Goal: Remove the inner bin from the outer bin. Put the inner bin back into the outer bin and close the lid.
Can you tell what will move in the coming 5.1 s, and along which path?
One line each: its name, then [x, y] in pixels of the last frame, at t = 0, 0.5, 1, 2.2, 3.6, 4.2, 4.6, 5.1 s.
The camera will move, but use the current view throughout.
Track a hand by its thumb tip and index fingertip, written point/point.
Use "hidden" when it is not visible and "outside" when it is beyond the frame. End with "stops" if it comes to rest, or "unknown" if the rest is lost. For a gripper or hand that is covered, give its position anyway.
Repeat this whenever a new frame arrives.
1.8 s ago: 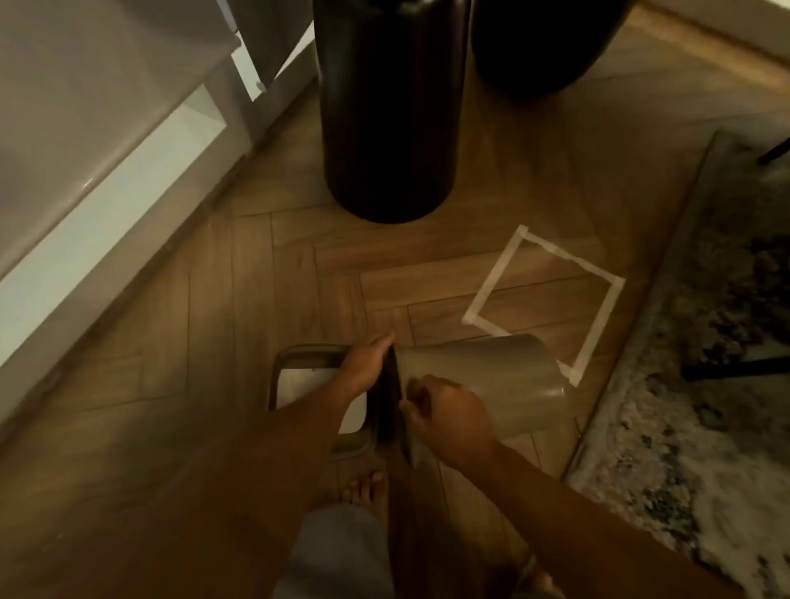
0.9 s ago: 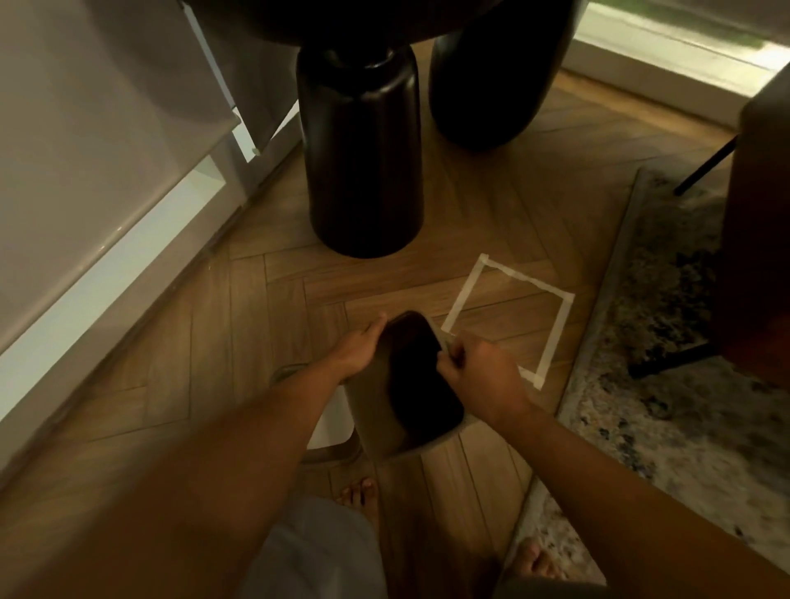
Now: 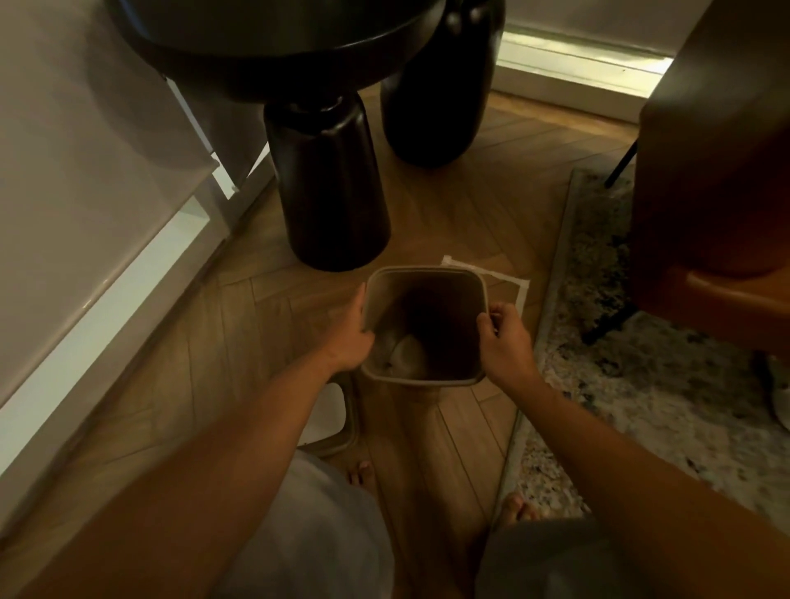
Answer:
beige plastic trash bin body: [426, 327] [447, 365] [458, 372] [444, 373] stops
beige bin lid with white swing flap: [318, 415] [318, 415] [318, 415] [316, 414] [316, 345] [362, 319] [397, 307] [436, 308]
left hand: [378, 327]/[367, 278] [402, 364]/[407, 317] [420, 361]/[415, 330] [268, 392]/[265, 388] [277, 310]/[278, 318] [289, 268]/[298, 279] [329, 260]/[348, 265] [384, 277]/[386, 280]
right hand: [484, 311]/[481, 310] [497, 373]/[494, 346] [498, 379]/[505, 356] [329, 356]/[330, 334] [313, 356]/[305, 360] [374, 279]/[362, 273] [435, 256]/[425, 247] [477, 258]/[477, 260]

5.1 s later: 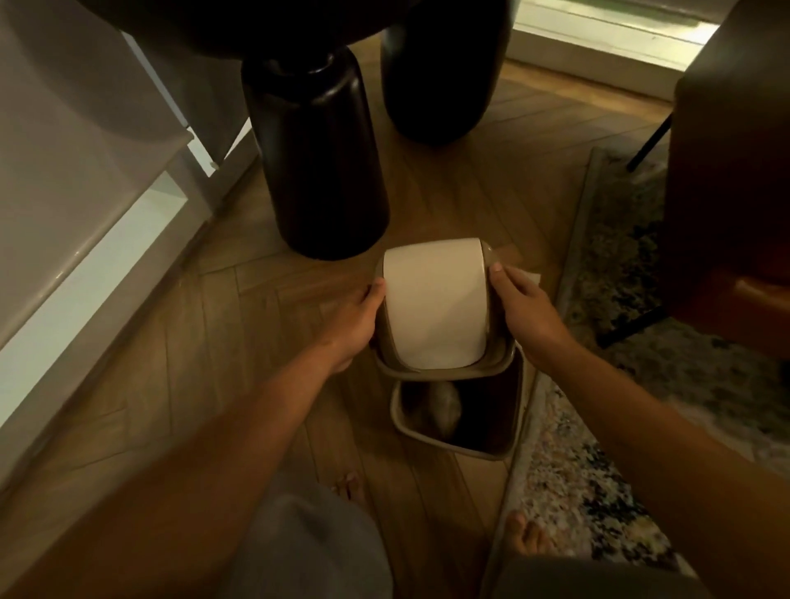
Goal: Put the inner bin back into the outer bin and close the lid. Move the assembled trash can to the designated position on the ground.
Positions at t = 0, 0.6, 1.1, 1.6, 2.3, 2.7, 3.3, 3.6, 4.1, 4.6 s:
beige bin lid with white swing flap: [438, 308] [453, 346] [461, 362] [466, 377] [468, 381] [467, 379] [465, 386] [467, 390] [467, 387] [468, 380]
left hand: [379, 279]/[382, 280] [409, 310]/[408, 319] [420, 323]/[421, 337] [431, 335]/[424, 338] [431, 357]/[418, 346] [432, 375]/[413, 352] [429, 369]/[413, 349] [424, 349]/[416, 348] [418, 367]/[418, 360] [418, 361]/[418, 349]
right hand: [492, 261]/[489, 260] [502, 310]/[494, 305] [511, 332]/[504, 328] [521, 355]/[518, 342] [508, 376]/[514, 350] [503, 388]/[515, 355] [509, 391]/[509, 371] [516, 390]/[521, 365] [512, 399]/[526, 370] [510, 393]/[526, 367]

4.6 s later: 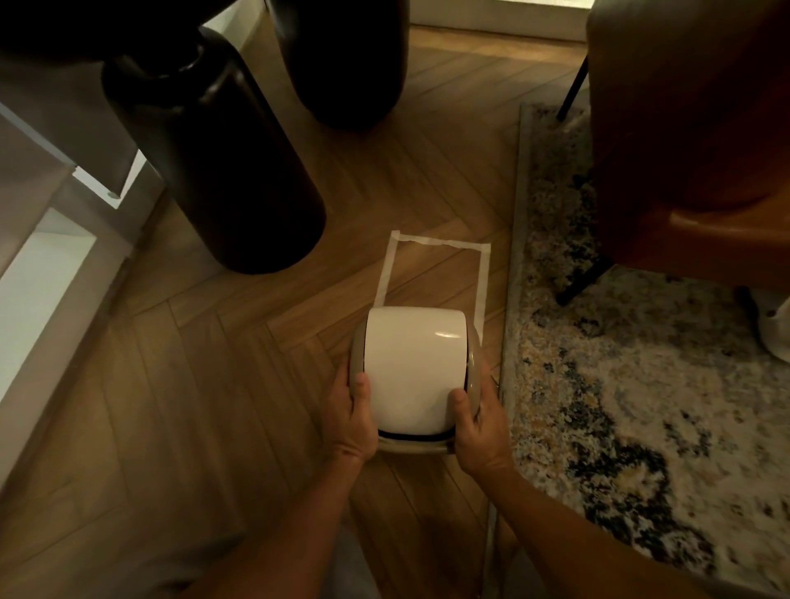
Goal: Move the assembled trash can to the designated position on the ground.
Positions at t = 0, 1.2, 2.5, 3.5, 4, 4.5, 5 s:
beige plastic trash bin body: hidden [403, 299] [403, 260] [444, 268] [448, 279] [442, 277] [439, 264]
beige bin lid with white swing flap: [416, 375] [403, 227] [399, 184] [456, 193] [459, 209] [454, 206] [452, 192]
left hand: [357, 368]/[362, 353] [359, 225]/[357, 221] [365, 189]/[350, 183] [420, 213]/[402, 199] [440, 256]/[408, 186] [439, 251]/[407, 182] [437, 240]/[407, 168]
right hand: [458, 383]/[476, 348] [429, 236]/[443, 209] [419, 201]/[432, 177] [478, 236]/[495, 199] [468, 269]/[511, 199] [470, 237]/[507, 198] [464, 226]/[502, 185]

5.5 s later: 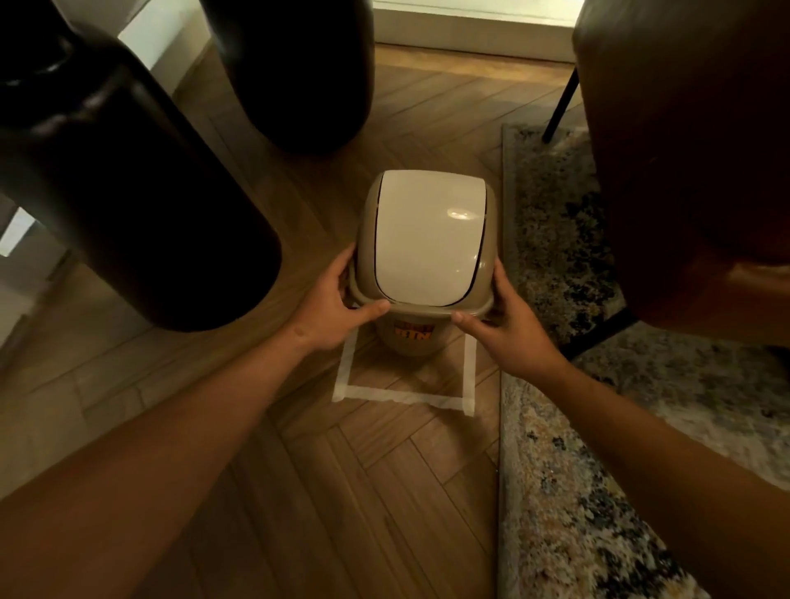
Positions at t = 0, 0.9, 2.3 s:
left hand: [386, 308]/[359, 243] [378, 315]/[357, 218] [375, 316]/[355, 242]
right hand: [452, 316]/[485, 251] [462, 326]/[496, 237] [473, 320]/[501, 251]

